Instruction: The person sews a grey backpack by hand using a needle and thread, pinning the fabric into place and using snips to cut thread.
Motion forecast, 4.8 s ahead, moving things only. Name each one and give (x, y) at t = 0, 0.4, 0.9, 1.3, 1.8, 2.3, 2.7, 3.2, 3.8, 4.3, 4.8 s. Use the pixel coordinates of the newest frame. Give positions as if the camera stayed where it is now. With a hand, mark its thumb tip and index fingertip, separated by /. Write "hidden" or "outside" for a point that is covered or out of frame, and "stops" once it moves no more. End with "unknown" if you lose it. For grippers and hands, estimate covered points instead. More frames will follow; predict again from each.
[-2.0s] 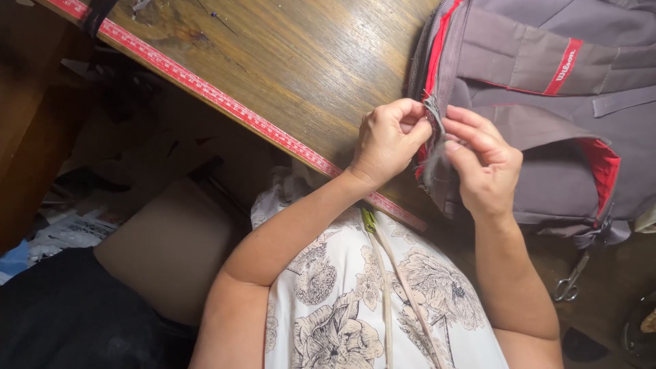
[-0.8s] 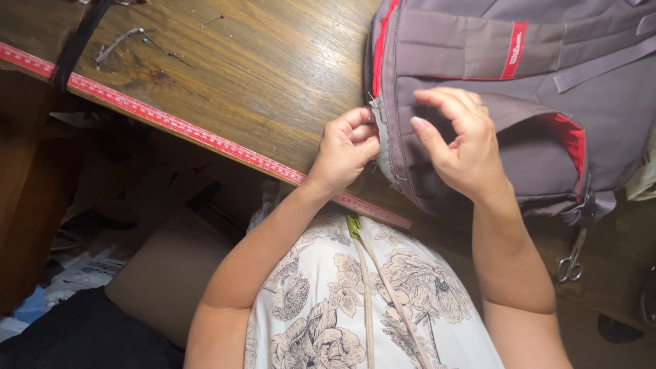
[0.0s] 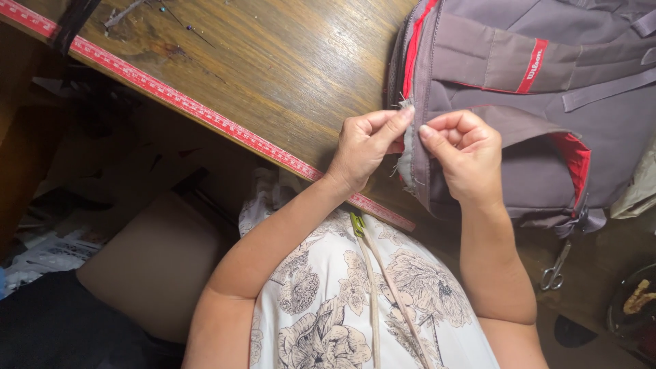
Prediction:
grey backpack with red lining: (523, 108) (522, 105) (522, 106) (529, 110) (541, 106) (564, 98) (561, 86) (553, 84) (545, 85) (546, 85) (538, 114)
left hand: (410, 115)/(414, 118) (404, 110)/(413, 116) (406, 112)/(402, 107) (412, 121)/(411, 110) (435, 123)/(443, 100) (463, 101)/(502, 55) (528, 63)/(495, 71) (523, 62)/(490, 63) (521, 88)/(492, 77) (490, 98)/(491, 84) (416, 120)/(412, 121)
right hand: (424, 127)/(430, 122) (419, 126)/(426, 124) (410, 137)/(420, 125) (401, 148)/(426, 115) (466, 133)/(463, 110) (509, 117)/(505, 91) (530, 115)/(521, 87) (522, 95)/(521, 83) (528, 99)/(520, 88) (503, 120)/(507, 102) (398, 156)/(413, 144)

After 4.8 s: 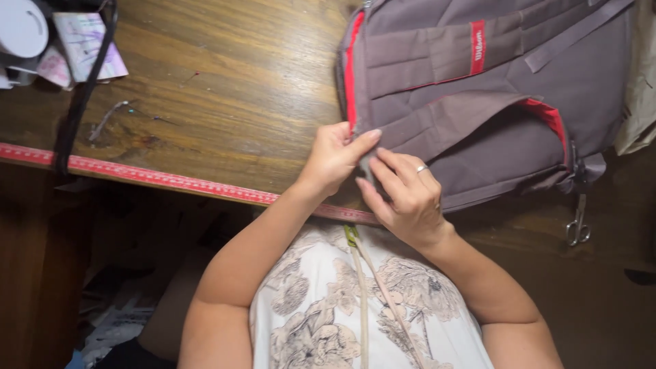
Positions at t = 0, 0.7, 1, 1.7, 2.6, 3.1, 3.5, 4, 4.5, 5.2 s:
grey backpack with red lining: (482, 97) (490, 99) (487, 96) (488, 100) (494, 102) (490, 99) (480, 103) (459, 102) (458, 100) (450, 98)
left hand: (378, 130)/(376, 132) (371, 142)/(373, 137) (373, 141)/(375, 137) (398, 149)/(385, 137) (389, 142)/(385, 139) (369, 162)/(369, 143) (388, 150)/(385, 142) (375, 143)/(377, 137) (371, 138)/(376, 134) (384, 162)/(362, 138)
right hand: (362, 176)/(371, 161) (374, 201)/(372, 177) (384, 203)/(376, 170) (384, 148)/(380, 130) (408, 136)/(408, 136) (398, 137)/(393, 138) (389, 161)/(395, 139) (373, 167)/(379, 150) (381, 156)/(377, 144) (408, 130)/(407, 121)

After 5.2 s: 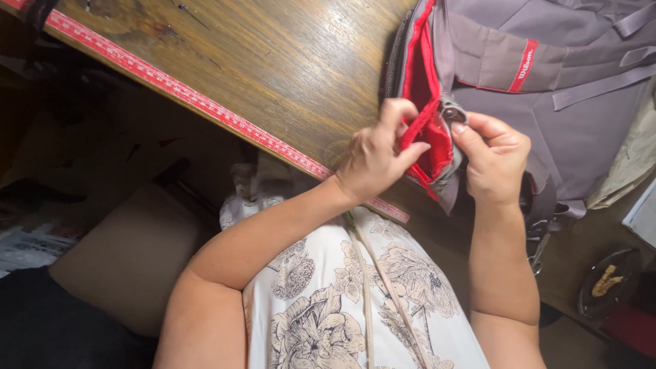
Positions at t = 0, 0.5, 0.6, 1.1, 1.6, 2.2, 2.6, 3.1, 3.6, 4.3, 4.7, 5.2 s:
left hand: (425, 145)/(414, 113) (464, 155)/(469, 119) (467, 156)/(471, 119) (461, 144)/(433, 149) (435, 144)/(434, 151) (418, 123)/(410, 104) (428, 109)/(429, 108) (443, 112)/(439, 107) (436, 107)/(440, 105) (441, 103)/(452, 108) (437, 98)/(447, 90) (430, 95)/(440, 90)
right hand: (456, 122)/(457, 112) (472, 118)/(467, 109) (473, 117)/(468, 109) (461, 119)/(460, 112) (460, 122)/(460, 116) (451, 123)/(453, 115) (447, 123)/(448, 115) (441, 132)/(445, 126) (430, 130)/(443, 121) (450, 113)/(453, 113) (455, 100)/(453, 101) (440, 105)/(444, 104)

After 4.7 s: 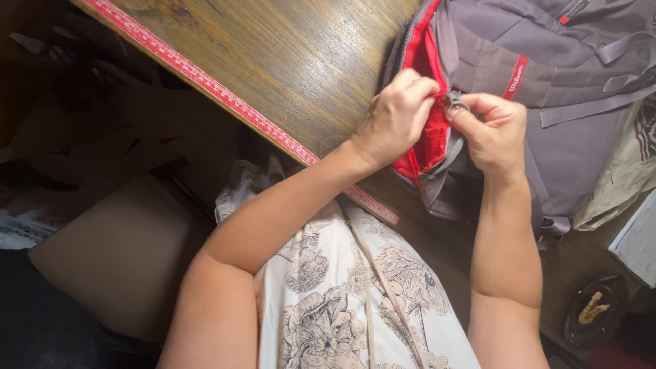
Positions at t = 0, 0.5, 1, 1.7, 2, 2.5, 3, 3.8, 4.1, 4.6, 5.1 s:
grey backpack with red lining: (510, 108) (514, 104) (515, 105) (531, 112) (540, 116) (517, 108) (538, 99) (530, 124) (547, 103) (565, 91) (569, 104)
yellow-green thread snips: (346, 213) (346, 213) (346, 213) (346, 213) (346, 213) (346, 213) (346, 213) (436, 202) (480, 124) (490, 110) (493, 85)
sewing pin: hidden hidden hidden hidden (448, 103) (307, 17) (249, 12) (249, 12) (249, 12) hidden hidden
left hand: (431, 98)/(441, 92) (425, 96)/(435, 92) (418, 90)/(422, 96) (412, 104)/(409, 101) (418, 109)/(414, 103) (397, 109)/(397, 110) (421, 72)/(363, 54) (498, 108)/(535, 86) (518, 92)/(514, 86) (543, 70)/(517, 65) (543, 68)/(520, 70)
right hand: (449, 104)/(447, 105) (435, 107)/(438, 106) (430, 102)/(431, 99) (469, 116)/(468, 107) (455, 104)/(472, 95) (311, 18)/(312, 16) (389, 95)/(402, 84) (440, 238)/(427, 188) (456, 134)/(442, 145) (470, 106)/(457, 113) (482, 84)/(460, 84)

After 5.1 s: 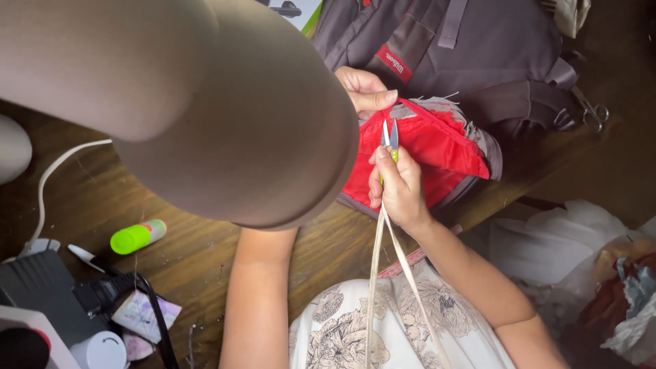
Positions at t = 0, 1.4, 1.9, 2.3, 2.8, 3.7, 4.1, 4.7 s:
left hand: (399, 95)/(387, 107) (332, 165)/(327, 170) (330, 168)/(325, 172) (330, 170)/(326, 175) (328, 176)/(325, 180) (398, 100)/(391, 110) (402, 98)/(394, 107) (403, 96)/(394, 107)
right hand: (383, 149)/(371, 161) (392, 139)/(367, 153) (389, 134)/(372, 152) (392, 134)/(375, 153) (401, 130)/(371, 149) (401, 132)/(375, 160) (400, 130)/(379, 158) (405, 126)/(387, 156)

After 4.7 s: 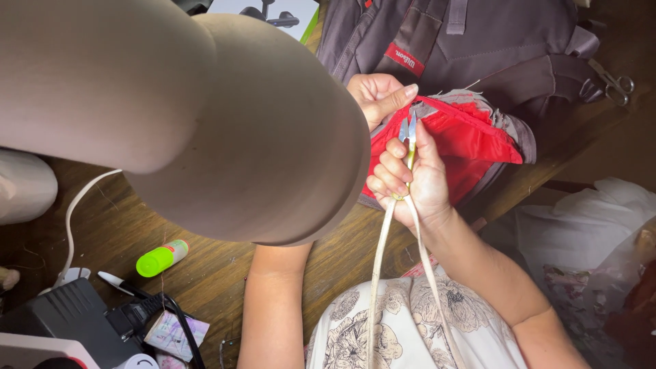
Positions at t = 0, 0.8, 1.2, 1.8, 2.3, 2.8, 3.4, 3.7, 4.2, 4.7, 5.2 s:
grey backpack with red lining: (459, 80) (460, 79) (460, 77) (461, 77) (461, 77) (461, 77) (461, 77) (462, 77) (474, 87) (480, 86) (470, 86)
yellow-green thread snips: (409, 151) (413, 145) (406, 152) (407, 154) (406, 155) (408, 153) (411, 154) (399, 193) (436, 306) stops
left hand: (414, 94)/(406, 105) (406, 82)/(400, 105) (404, 77)/(394, 107) (408, 79)/(398, 109) (411, 80)/(403, 107) (411, 79)/(404, 108) (412, 82)/(402, 113) (412, 81)/(403, 113) (415, 146)/(407, 123) (413, 138)/(425, 137) (429, 142)/(417, 139)
right hand: (419, 124)/(404, 156) (426, 123)/(404, 154) (417, 126)/(395, 157) (416, 126)/(394, 157) (414, 126)/(400, 158) (418, 126)/(404, 158) (414, 125)/(404, 157) (396, 184)/(388, 209) (450, 110)/(455, 105) (442, 159)/(440, 161) (426, 130)/(425, 112)

